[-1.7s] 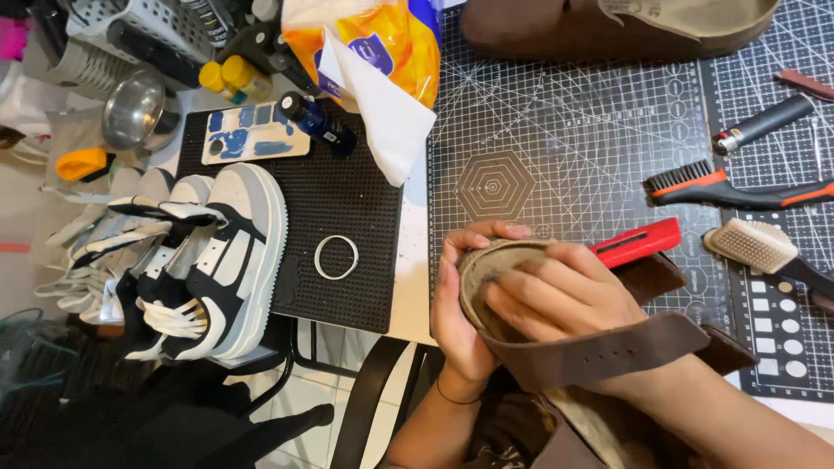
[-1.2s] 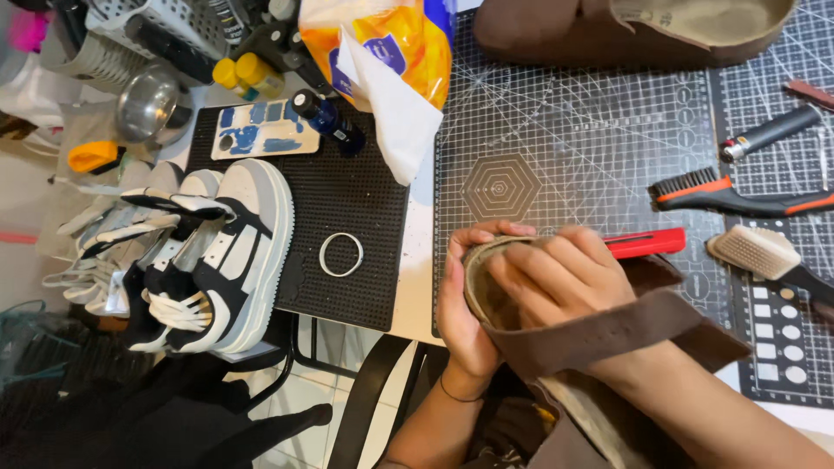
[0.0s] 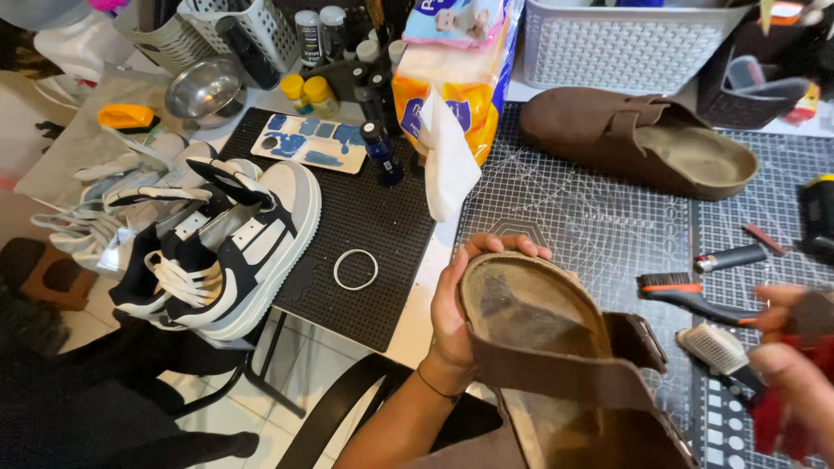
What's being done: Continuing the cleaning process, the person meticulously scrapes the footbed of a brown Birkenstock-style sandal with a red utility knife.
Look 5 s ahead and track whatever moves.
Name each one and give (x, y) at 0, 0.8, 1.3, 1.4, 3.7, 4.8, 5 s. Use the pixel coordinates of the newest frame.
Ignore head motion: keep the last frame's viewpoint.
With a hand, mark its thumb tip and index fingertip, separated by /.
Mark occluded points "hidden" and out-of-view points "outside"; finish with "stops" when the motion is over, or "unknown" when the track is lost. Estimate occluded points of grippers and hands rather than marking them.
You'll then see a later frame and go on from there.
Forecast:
brown two-strap sandal: (560, 365) (753, 437) (732, 413) (729, 408) (516, 378) (538, 313) (538, 313)
red utility knife: (778, 410) outside hidden hidden hidden (719, 421) (734, 423)
left hand: (465, 250)/(498, 257) (632, 322)/(686, 270) (624, 325)/(680, 263) (652, 288)/(676, 255) (438, 295)/(482, 273) (639, 255)/(644, 255) (525, 317)/(527, 322)
right hand: (759, 349)/(761, 293) outside outside outside unknown

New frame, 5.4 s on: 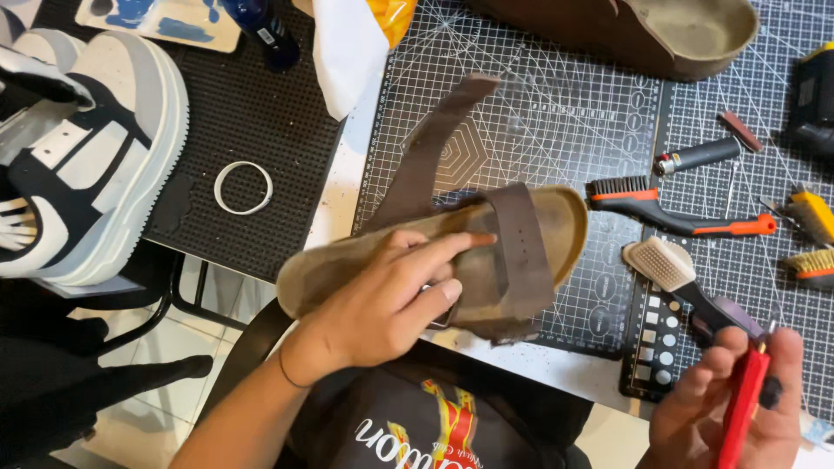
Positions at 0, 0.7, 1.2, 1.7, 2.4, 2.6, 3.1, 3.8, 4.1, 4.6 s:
brown two-strap sandal: (450, 267) (416, 236) (409, 216) (412, 214) (410, 210) (409, 212) (408, 211) (420, 190) (425, 160) (429, 160)
red utility knife: (745, 397) (701, 399) (555, 390) (542, 373) (545, 380) (533, 389) (529, 381) (628, 364) (644, 335) (600, 305)
left hand: (454, 276)/(488, 238) (473, 381)/(544, 251) (440, 372)/(558, 250) (442, 375)/(554, 250) (458, 334)/(555, 241) (458, 355)/(554, 238) (473, 345)/(554, 238) (457, 351)/(576, 208) (474, 313)/(575, 184) (447, 331)/(556, 204)
right hand: (761, 362)/(759, 340) (666, 389)/(683, 352) (519, 369)/(530, 340) (524, 365)/(526, 330) (538, 344)/(540, 335) (511, 369)/(514, 346) (510, 362)/(513, 333) (595, 364)/(603, 326) (634, 329)/(623, 289) (573, 307)/(581, 263)

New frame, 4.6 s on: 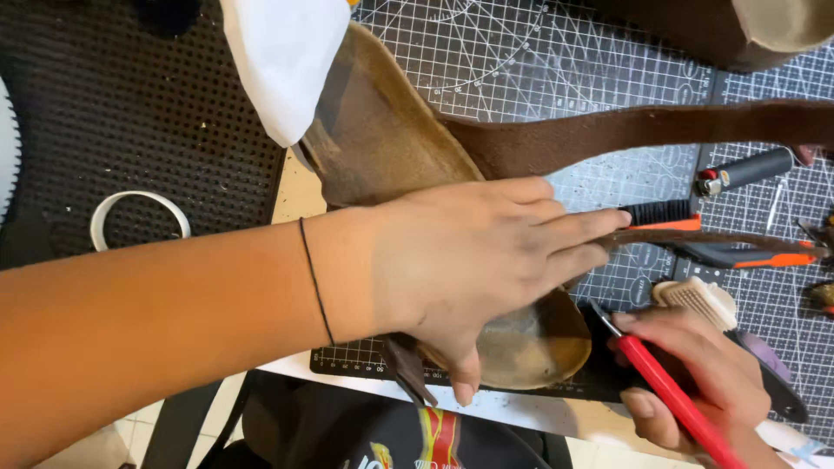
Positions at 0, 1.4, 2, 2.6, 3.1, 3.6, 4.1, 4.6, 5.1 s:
brown two-strap sandal: (424, 176) (412, 172) stops
red utility knife: (665, 388) (628, 376) (610, 402) (625, 397) (616, 389) (610, 400) (628, 382) (625, 387) (623, 399)
left hand: (463, 406)/(602, 246) (480, 391)/(578, 233) (483, 378)/(573, 234) (482, 385)/(578, 233) (484, 386)/(573, 234) stops
right hand: (633, 393)/(627, 318) (627, 391)/(598, 322) (595, 425)/(571, 344) (604, 425)/(573, 345) (603, 411)/(589, 330) (605, 419)/(579, 339) (633, 391)/(597, 327) (612, 409)/(598, 329) (612, 413)/(586, 338)

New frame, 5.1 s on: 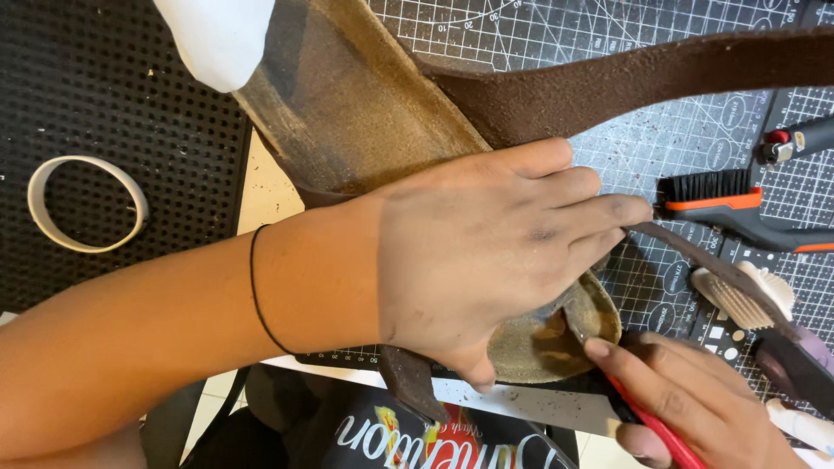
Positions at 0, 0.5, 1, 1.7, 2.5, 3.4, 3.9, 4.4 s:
brown two-strap sandal: (404, 150) (402, 151) (394, 152) (396, 145) (429, 181) (504, 375) (556, 433) (523, 467)
red utility knife: (645, 414) (654, 402) (658, 407) (687, 402) (797, 447) outside outside outside
left hand: (488, 394)/(594, 228) (486, 388)/(587, 233) (489, 383)/(581, 232) (487, 382)/(586, 232) (508, 411)/(650, 214) (458, 287)/(441, 193) (479, 343)/(453, 212) (508, 177)/(729, 171)
right hand: (631, 429)/(605, 341) (653, 419)/(620, 329) (642, 431)/(622, 334) (678, 409)/(633, 321) outside/(775, 352) outside outside outside

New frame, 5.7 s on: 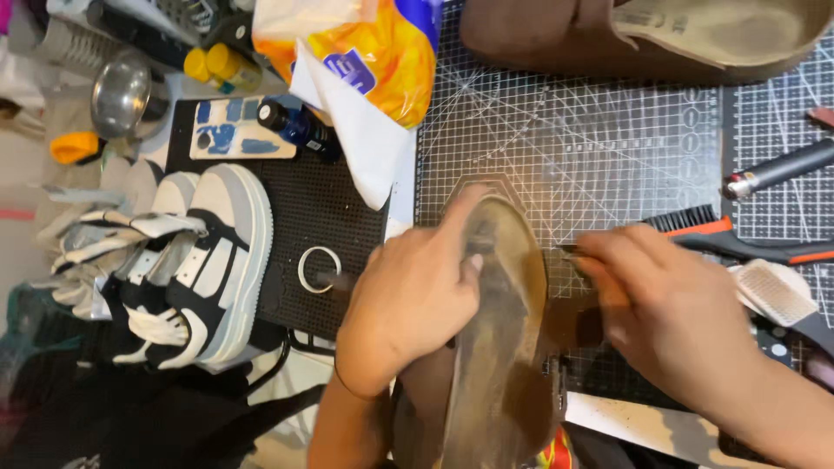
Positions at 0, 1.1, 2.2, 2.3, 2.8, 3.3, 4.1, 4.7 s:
brown two-strap sandal: (498, 345) (480, 344) (482, 349) (485, 352) (481, 350) (489, 355) stops
red utility knife: (580, 250) (621, 271) (631, 265) (626, 264) (626, 262) (631, 266) stops
left hand: (469, 262)/(484, 189) (454, 266)/(461, 198) stops
right hand: (594, 266)/(580, 251) (505, 231)/(493, 233) (503, 240)/(499, 244) (504, 225)/(502, 233) (509, 244)/(494, 244) (509, 230)/(500, 234) (508, 243)/(499, 242) (502, 240)/(498, 241)

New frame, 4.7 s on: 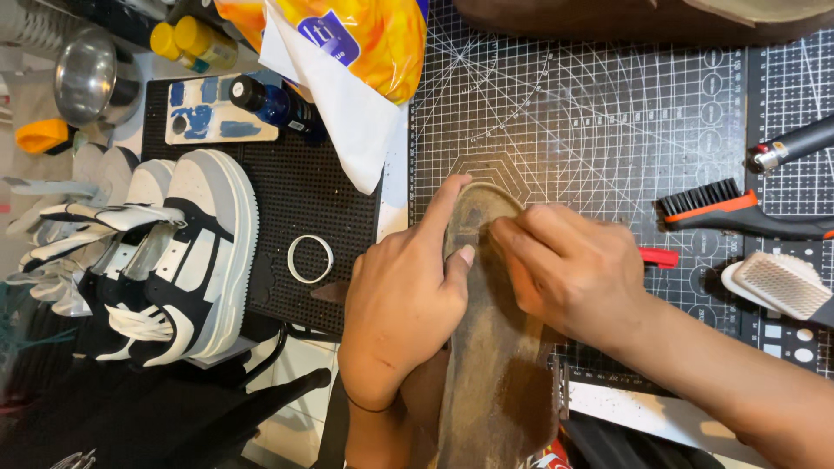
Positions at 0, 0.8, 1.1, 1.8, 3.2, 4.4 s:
right hand: (506, 226)/(502, 227) (514, 216)/(508, 219) (508, 222)/(507, 224) (523, 206)/(514, 215) (517, 224)/(512, 226) (513, 221)/(509, 219)

